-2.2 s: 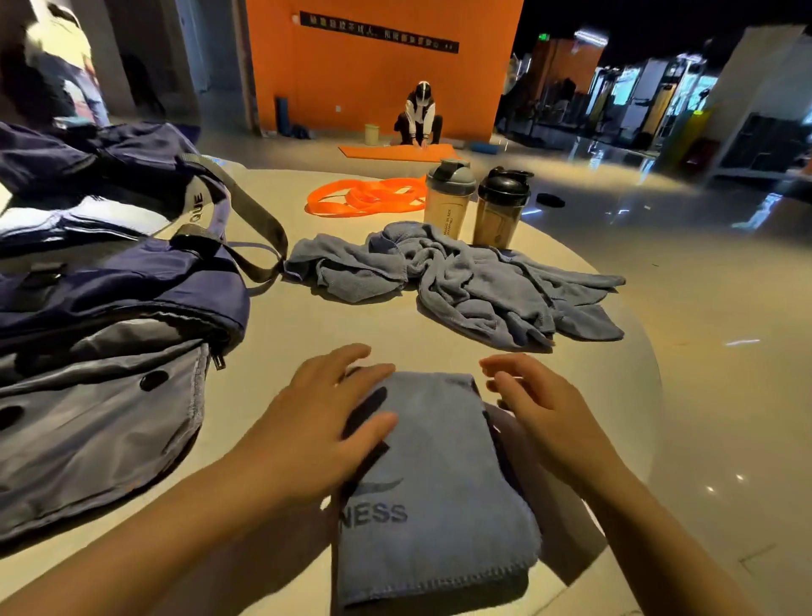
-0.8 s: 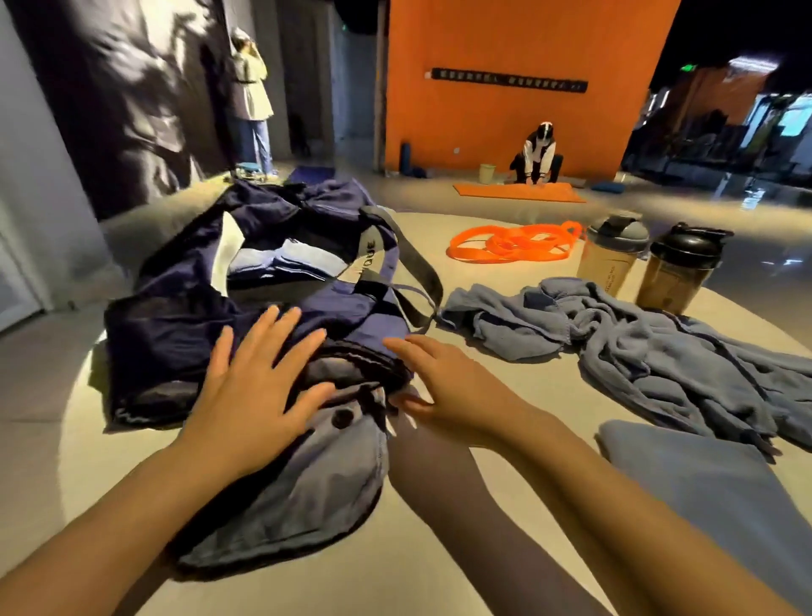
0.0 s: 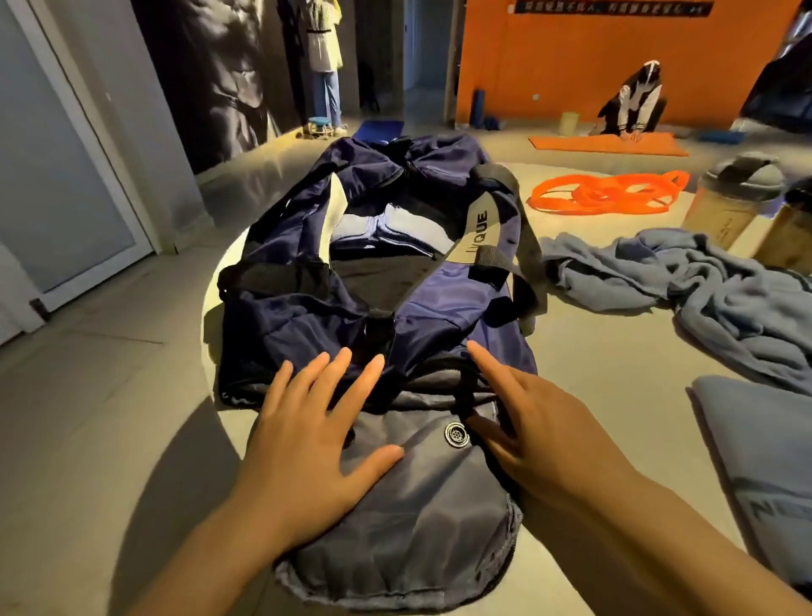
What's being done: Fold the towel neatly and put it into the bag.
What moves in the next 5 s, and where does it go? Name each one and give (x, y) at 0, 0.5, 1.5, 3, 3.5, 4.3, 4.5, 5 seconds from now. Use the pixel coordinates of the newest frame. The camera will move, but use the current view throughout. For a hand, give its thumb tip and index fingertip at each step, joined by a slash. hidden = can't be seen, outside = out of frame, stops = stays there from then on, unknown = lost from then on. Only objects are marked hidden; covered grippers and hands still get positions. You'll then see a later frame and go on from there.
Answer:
blue-grey towel: (768, 470) (768, 470) outside (714, 567) (735, 555) (668, 455) (576, 389) (500, 321)
navy gym bag: (378, 305) (421, 378) (368, 356) stops
left hand: (397, 438)/(378, 361) outside/(437, 502) outside outside outside outside (736, 518)/(738, 271) (584, 374)/(512, 157)
right hand: (458, 416)/(473, 327) outside/(569, 481) outside outside outside outside (727, 386)/(756, 232) (529, 265)/(555, 158)

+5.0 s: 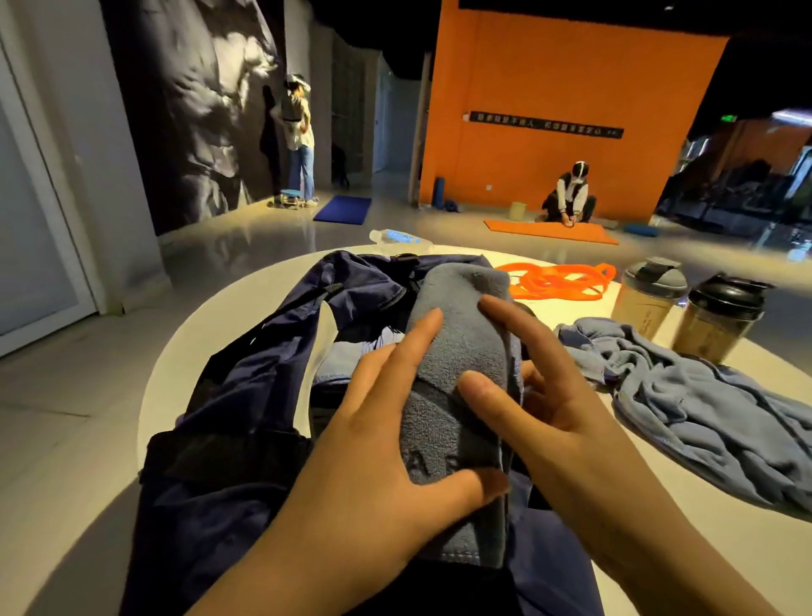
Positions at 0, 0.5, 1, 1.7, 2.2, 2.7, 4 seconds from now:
blue-grey towel: (454, 409) (471, 401) (639, 385) (332, 352) (313, 363) (308, 358) (370, 349)
navy gym bag: (311, 438) (369, 452) (408, 450) (422, 452) (409, 455) (406, 449) (427, 467)
left hand: (522, 486)/(451, 292) (347, 341)/(363, 295) (388, 273)/(416, 214) (305, 337)/(308, 250) (292, 324)/(324, 237) (287, 325)/(318, 246) (363, 319)/(408, 309)
right hand: (468, 383)/(488, 288) (457, 382)/(457, 325) (596, 366)/(563, 307) (367, 334)/(382, 368) (304, 407)/(294, 359) (285, 383)/(328, 336) (319, 397)/(334, 342)

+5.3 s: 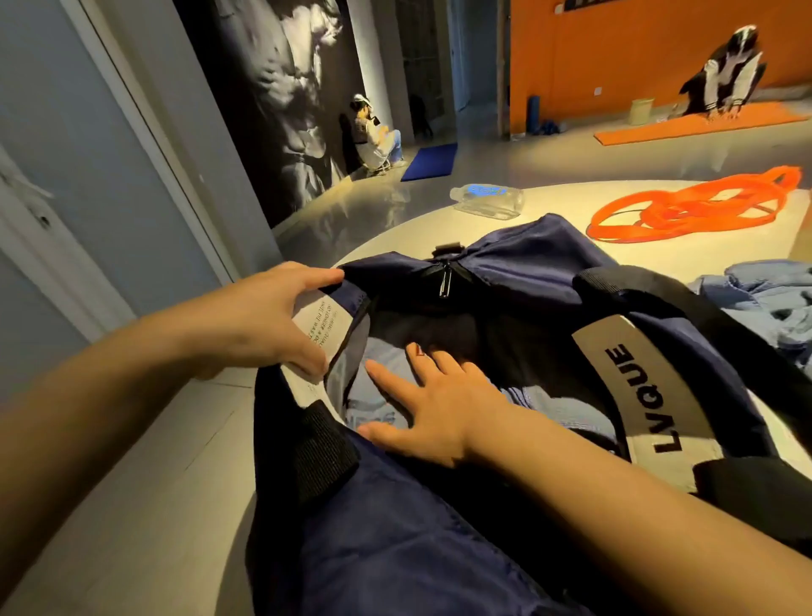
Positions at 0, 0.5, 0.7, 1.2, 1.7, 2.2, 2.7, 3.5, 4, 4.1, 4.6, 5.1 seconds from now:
blue-grey towel: (378, 384) (391, 247) (391, 247) (391, 247) (391, 247) (391, 247) (391, 247) hidden hidden hidden hidden hidden
navy gym bag: (495, 445) (477, 509) (506, 525) (439, 397) (391, 290) (396, 296) (461, 328) stops
blue-grey towel: (761, 298) (761, 298) (761, 298) (761, 298) (761, 298) (761, 298) (761, 298) (761, 298) outside outside outside outside
left hand: (332, 371)/(355, 264) (417, 484)/(375, 340) (454, 555)/(404, 414) (397, 396)/(375, 330) (395, 300)/(384, 267) (435, 384)/(417, 340) (561, 422)/(531, 375) (747, 335)/(703, 295) (704, 337)/(701, 333) (697, 358)/(683, 355) (736, 452)/(714, 385) (725, 422)/(717, 367)
right hand: (359, 427)/(362, 357) (514, 473)/(483, 412) (678, 595)/(641, 485) (554, 467)/(538, 396) (450, 311)/(458, 290) (454, 304)/(457, 287) (606, 375)/(611, 329) outside outside outside outside outside

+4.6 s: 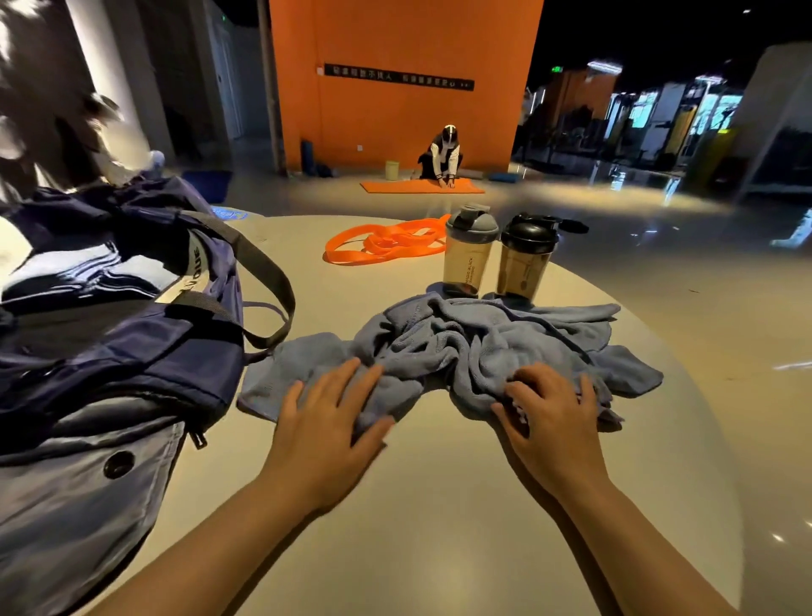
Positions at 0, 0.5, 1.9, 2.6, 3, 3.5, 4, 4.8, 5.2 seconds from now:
blue-grey towel: (514, 366) (505, 458) (461, 230) (525, 264) (441, 370) (439, 479) (446, 476) (432, 274) hidden
blue-grey towel: (381, 356) (479, 392) stops
left hand: (387, 416)/(380, 367) (380, 393)/(377, 352) (247, 34)/outside (314, 73)/(308, 84) (270, 250)/(287, 245) (422, 514)/(420, 500) outside (64, 41)/(125, 16) unknown
right hand: (495, 405)/(507, 394) (549, 612)/(545, 563) (669, 114)/(667, 140) (747, 129)/(734, 147) (470, 316)/(471, 327) (446, 464)/(423, 459) (656, 524)/(642, 510) (797, 59)/outside unknown

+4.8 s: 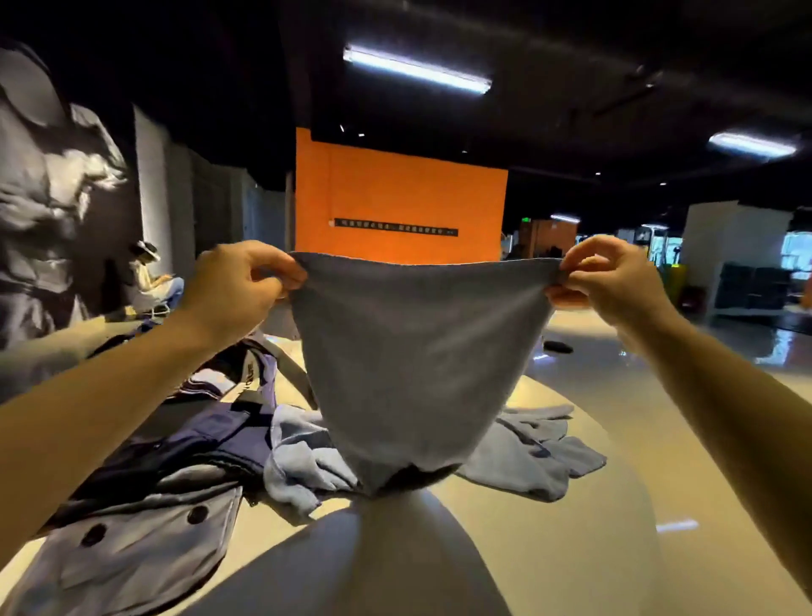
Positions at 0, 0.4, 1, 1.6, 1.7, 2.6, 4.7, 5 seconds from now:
blue-grey towel: (419, 368) (378, 284) (481, 65) (414, 343) (410, 359) (409, 415) hidden (399, 549)
left hand: (279, 280)/(308, 274) (237, 174)/outside unknown
right hand: (561, 280)/(560, 271) (561, 115)/outside unknown

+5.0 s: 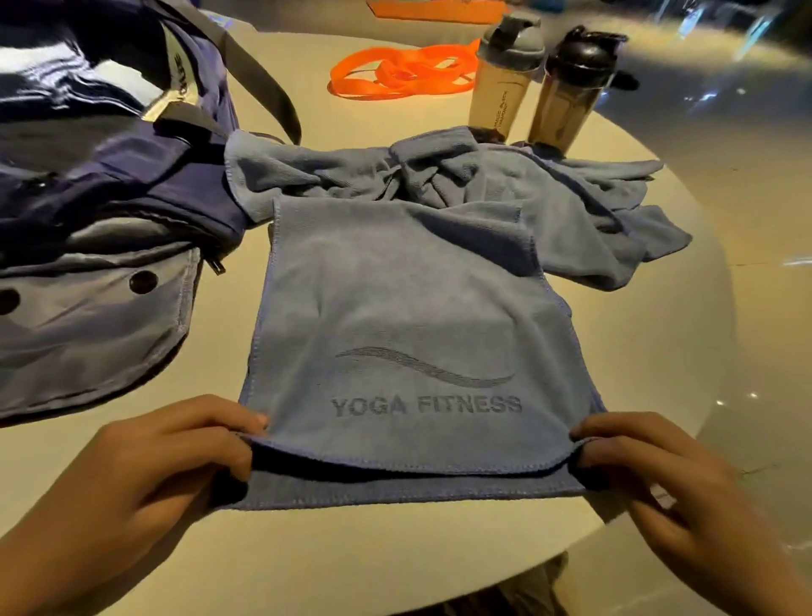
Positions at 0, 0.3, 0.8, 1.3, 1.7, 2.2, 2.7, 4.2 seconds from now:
blue-grey towel: (412, 349) (411, 345) (409, 321) (413, 308) (415, 213) outside outside (373, 367)
left hand: (225, 487)/(257, 447) (260, 551)/(282, 471) (291, 476)/(297, 427) (266, 368)/(290, 380) (208, 160)/(215, 121) outside unknown
right hand: (596, 459)/(567, 449) (586, 455)/(554, 431) (607, 399)/(573, 360) (642, 348)/(603, 305) (647, 122)/(627, 111) outside unknown

